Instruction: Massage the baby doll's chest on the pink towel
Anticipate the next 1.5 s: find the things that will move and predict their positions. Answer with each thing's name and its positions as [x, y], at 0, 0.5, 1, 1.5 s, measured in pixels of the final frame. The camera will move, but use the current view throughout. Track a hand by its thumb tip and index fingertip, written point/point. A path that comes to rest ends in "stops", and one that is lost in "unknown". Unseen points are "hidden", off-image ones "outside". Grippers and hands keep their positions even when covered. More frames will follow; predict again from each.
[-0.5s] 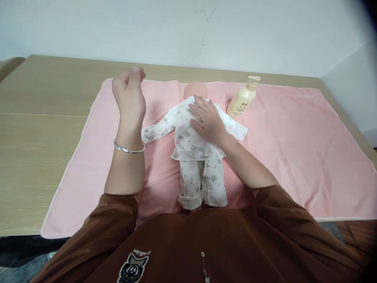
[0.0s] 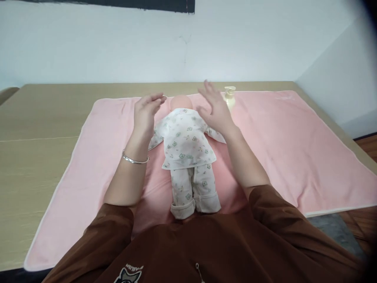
left hand: [159, 101]/[163, 95] [195, 77]/[209, 84] [202, 83]/[207, 86] [158, 91]/[170, 85]
right hand: [195, 107]/[193, 90] [218, 99]/[226, 74] [222, 95]/[220, 88] [222, 100]/[219, 90]

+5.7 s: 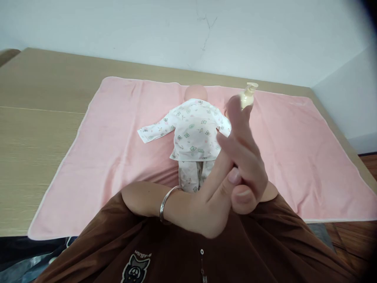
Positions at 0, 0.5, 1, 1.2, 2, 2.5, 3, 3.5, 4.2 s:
right hand: [249, 180]/[195, 116] [178, 181]/[169, 129] [185, 174]/[175, 121] [202, 123]/[182, 112] [196, 120]/[197, 109] [195, 122]/[196, 110] [195, 121]/[197, 109] [199, 115]/[202, 105] [198, 122]/[197, 112]

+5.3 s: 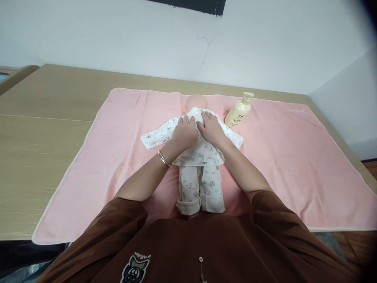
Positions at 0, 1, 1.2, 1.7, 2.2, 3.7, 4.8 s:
left hand: [194, 128]/[196, 123] [196, 127]/[196, 120] [195, 128]/[196, 121] [194, 123]/[192, 115] [191, 120]/[190, 120] [194, 120]/[190, 120] [193, 122]/[193, 119]
right hand: [198, 122]/[201, 113] [201, 122]/[199, 118] [201, 122]/[201, 115] [200, 122]/[200, 113] [200, 126]/[198, 123] [199, 122]/[202, 115] [200, 125]/[197, 126]

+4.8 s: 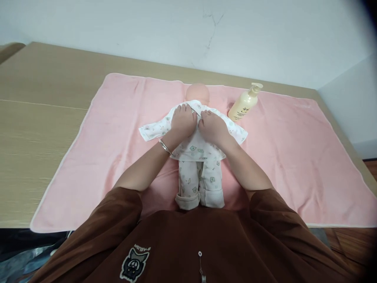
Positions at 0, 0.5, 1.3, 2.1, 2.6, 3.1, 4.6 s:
left hand: [195, 114]/[195, 110] [191, 114]/[192, 117] [196, 113]/[197, 110] [199, 117]/[196, 110] [199, 121]/[200, 115] [201, 122]/[200, 115] [194, 115]/[194, 107]
right hand: [202, 117]/[199, 118] [198, 121]/[195, 119] [201, 115]/[203, 105] [201, 114]/[204, 107] [202, 114]/[203, 108] [205, 113]/[203, 107] [200, 118]/[200, 108]

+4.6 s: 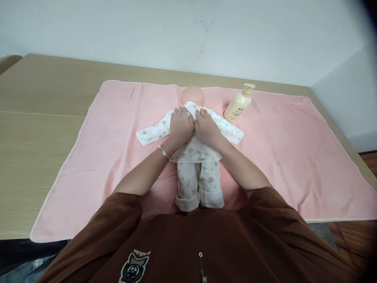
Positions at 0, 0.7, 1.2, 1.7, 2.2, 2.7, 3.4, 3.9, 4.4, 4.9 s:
left hand: [191, 117]/[190, 109] [196, 122]/[194, 111] [196, 121]/[192, 111] [191, 116]/[189, 108] [193, 117]/[189, 108] [197, 124]/[193, 111] [170, 99]/[170, 85] [173, 103]/[169, 85] [190, 109]/[193, 97] [219, 69]/[238, 74]
right hand: [196, 120]/[196, 111] [202, 113]/[199, 108] [199, 115]/[201, 106] [196, 118]/[195, 109] [198, 113]/[200, 106] [199, 114]/[200, 105] [189, 124]/[186, 110] [189, 125]/[187, 112] [202, 114]/[194, 107] [250, 85]/[252, 67]

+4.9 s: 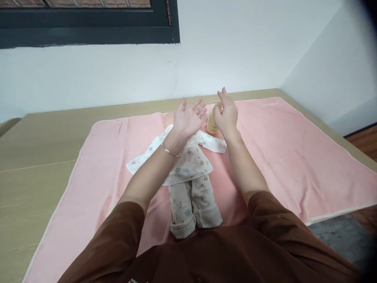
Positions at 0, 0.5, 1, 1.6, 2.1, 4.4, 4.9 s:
left hand: [185, 97]/[203, 97] [196, 101]/[205, 101] [182, 107]/[192, 104] [144, 115]/[166, 107] [151, 128]/[182, 127] [145, 127]/[175, 119] unknown
right hand: [216, 103]/[214, 88] [213, 104]/[212, 100] [211, 104]/[211, 104] [209, 103]/[212, 104] [204, 106]/[199, 90] [141, 253]/[112, 215] [145, 224]/[130, 154]

